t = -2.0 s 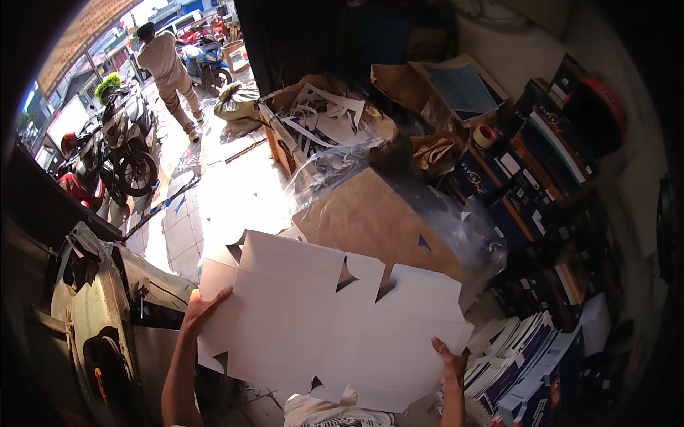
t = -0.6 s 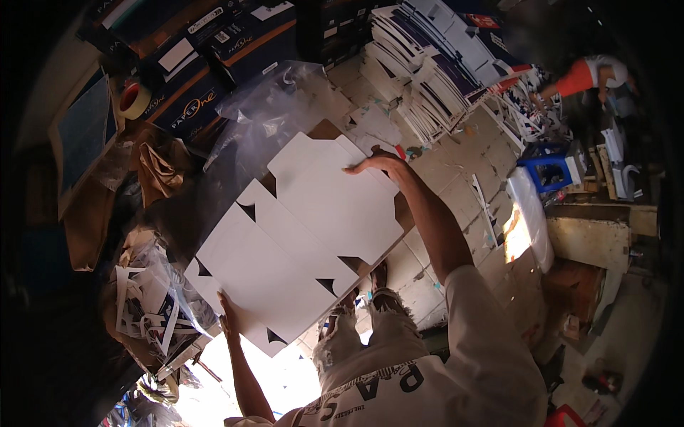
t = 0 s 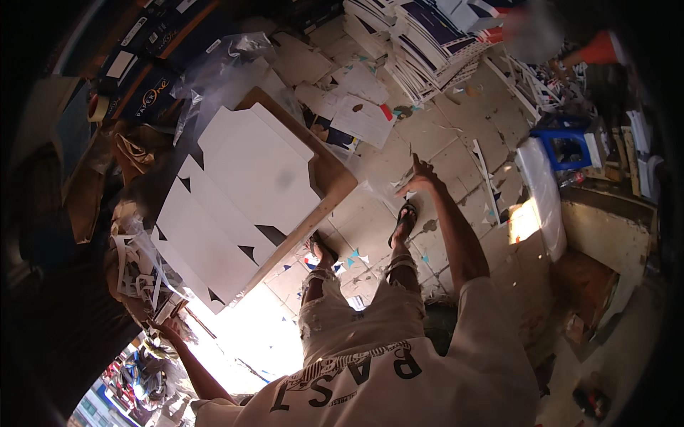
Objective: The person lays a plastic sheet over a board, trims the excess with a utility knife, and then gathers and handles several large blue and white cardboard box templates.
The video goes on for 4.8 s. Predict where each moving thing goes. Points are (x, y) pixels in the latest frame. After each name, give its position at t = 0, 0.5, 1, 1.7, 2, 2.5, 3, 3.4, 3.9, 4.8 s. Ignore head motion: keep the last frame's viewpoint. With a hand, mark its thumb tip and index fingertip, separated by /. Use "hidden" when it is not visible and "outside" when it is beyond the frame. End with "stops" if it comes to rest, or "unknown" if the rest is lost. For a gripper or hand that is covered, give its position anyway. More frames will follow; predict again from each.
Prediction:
stack of blue and white cardboard box templates: (476, 13) (476, 13) (476, 13) outside outside outside hidden hidden outside outside
left hand: (151, 318)/(168, 315) (278, 337)/(280, 338) (342, 104)/(341, 103) outside outside outside unknown
right hand: (396, 193)/(412, 152) (420, 204)/(426, 197) (472, 94)/(475, 94) (502, 15)/(499, 23) outside outside unknown

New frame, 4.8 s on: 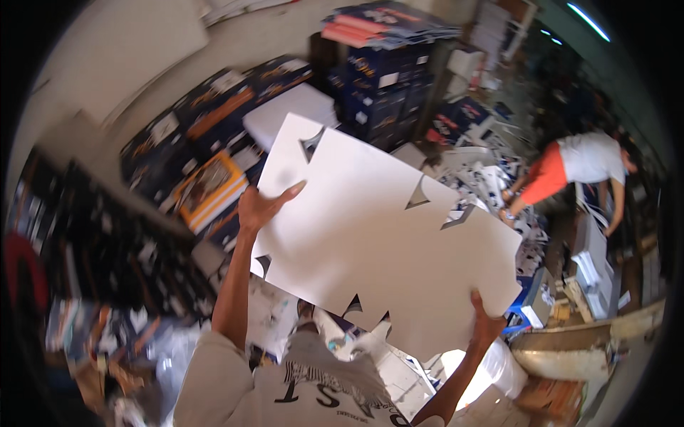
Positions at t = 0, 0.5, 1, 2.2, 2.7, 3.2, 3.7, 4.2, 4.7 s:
stack of blue and white cardboard box templates: (385, 240) (333, 393) outside outside outside outside outside stops
left hand: (292, 191)/(274, 192) (245, 400)/(228, 397) outside outside outside outside outside (158, 415)/(155, 406) (173, 385)/(179, 382)
right hand: (475, 294)/(491, 291) (454, 351)/(464, 338) outside/(327, 424) (226, 416)/(237, 409) (252, 400)/(245, 396) (222, 417)/(241, 401) outside outside outside

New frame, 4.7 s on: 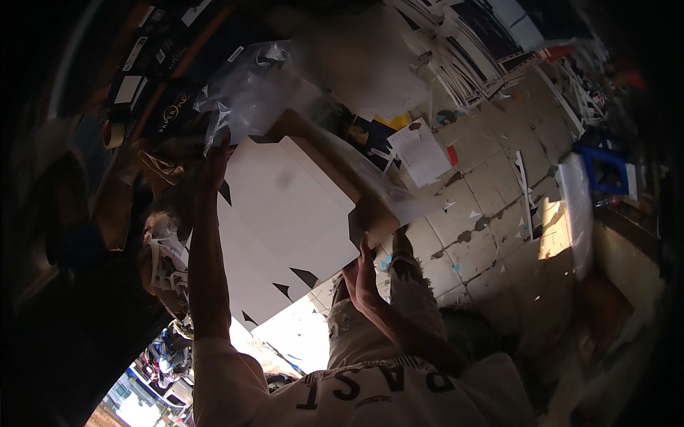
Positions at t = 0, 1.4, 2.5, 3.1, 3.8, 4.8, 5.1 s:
stack of blue and white cardboard box templates: (278, 226) (255, 239) (269, 242) (265, 244) (266, 238) stops
clear plastic sheet: (251, 96) (251, 96) (251, 96) (251, 96) (319, 230) (320, 192) (298, 176)
left hand: (225, 135)/(235, 136) (247, 251)/(232, 248) (234, 317)/(251, 316) (231, 315)/(249, 307) (271, 310)/(264, 308) (223, 323)/(222, 312) (222, 301)/(218, 296)
right hand: (361, 242)/(353, 240) (264, 374)/(249, 363) (357, 203)/(353, 162) (357, 193)/(353, 157) (431, 213)/(433, 201) (456, 116)/(448, 120) (398, 99)/(389, 98)

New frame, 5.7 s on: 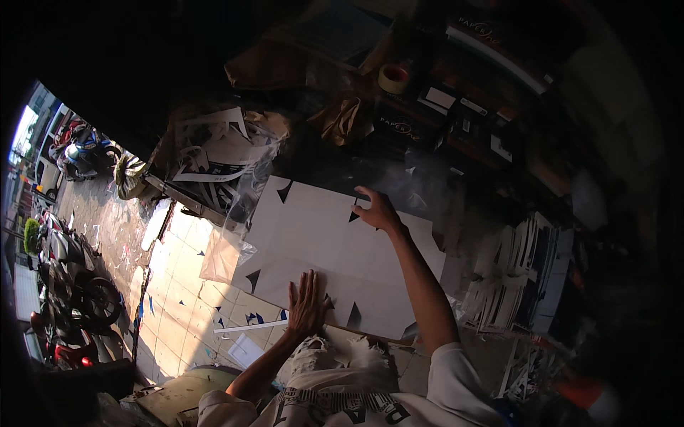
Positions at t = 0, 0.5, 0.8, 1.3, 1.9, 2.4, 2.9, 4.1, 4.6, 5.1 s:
clear plastic sheet: (342, 240) (352, 229) (355, 220) (345, 240) (347, 245) (337, 245) (344, 252) (356, 255) (358, 245) (331, 241)
left hand: (329, 301)/(314, 275) (328, 295)/(313, 271) (335, 297)/(321, 274) (335, 292)/(323, 268) (355, 209)/(313, 178) (227, 183)/(234, 194) (265, 236)/(249, 223) (335, 280)/(340, 249) (341, 282)/(346, 252) (340, 281)/(345, 254)
right hand: (356, 209)/(361, 190) (337, 192)/(339, 185) (398, 163)/(398, 150) (390, 285)/(386, 282) (369, 292)/(375, 281) (372, 292)/(380, 281) (371, 294)/(384, 285) (503, 305)/(514, 304) (489, 296)/(490, 302) (399, 79)/(407, 78)

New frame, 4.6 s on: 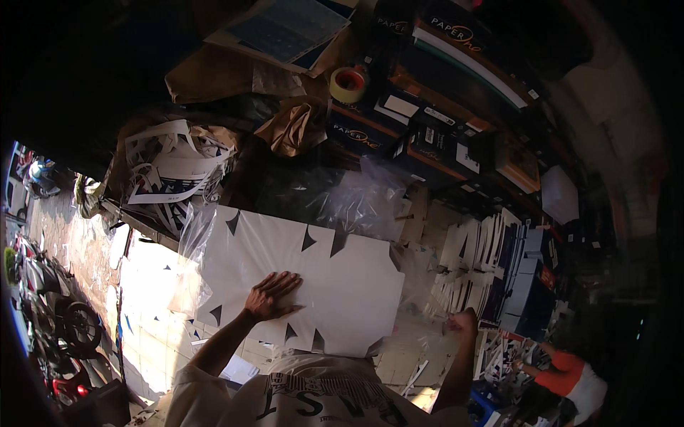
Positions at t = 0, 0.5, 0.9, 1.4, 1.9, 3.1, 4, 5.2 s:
clear plastic sheet: (310, 272) (282, 268) (270, 271) (279, 272) (285, 279) (273, 272) (242, 268) (241, 273)
tape roll with dispenser: (347, 84) (353, 84) (321, 227) (293, 297) (291, 323) (202, 323) (214, 282) (183, 284)
left hand: (298, 309)/(299, 280) (297, 309)/(299, 282) (296, 311)/(297, 280) (283, 315)/(297, 258) (285, 309)/(317, 280) (206, 274)/(204, 247) (222, 296)/(232, 248) (220, 291)/(224, 240)
right hand: (451, 302)/(453, 308) (348, 81)/(358, 77) (344, 216)/(345, 202) (294, 303)/(310, 279) (285, 331)/(303, 313) (217, 314)/(219, 294) (231, 276)/(249, 267) (208, 285)/(242, 274)

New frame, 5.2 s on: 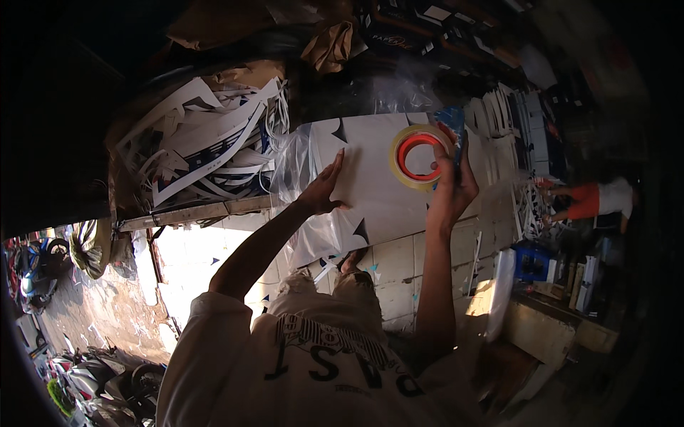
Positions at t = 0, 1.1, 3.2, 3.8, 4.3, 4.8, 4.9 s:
clear plastic sheet: (369, 176) (386, 176) (383, 176) (375, 178) (377, 173) (385, 177) (385, 177)
tape roll with dispenser: (423, 156) (410, 259) (379, 240) (376, 247) (363, 245) (366, 249) (373, 250)
left hand: (346, 210)/(342, 150) (347, 220)/(343, 214) (333, 214)/(344, 205) (351, 231)/(354, 207) (341, 230)/(366, 202) (339, 231)/(367, 194) (343, 231)/(370, 201)
right hand: (435, 152)/(449, 134) (431, 256)/(415, 241) (366, 221)/(379, 214) (362, 232)/(378, 219) (349, 231)/(368, 217) (355, 233)/(372, 221) (358, 227)/(374, 216)

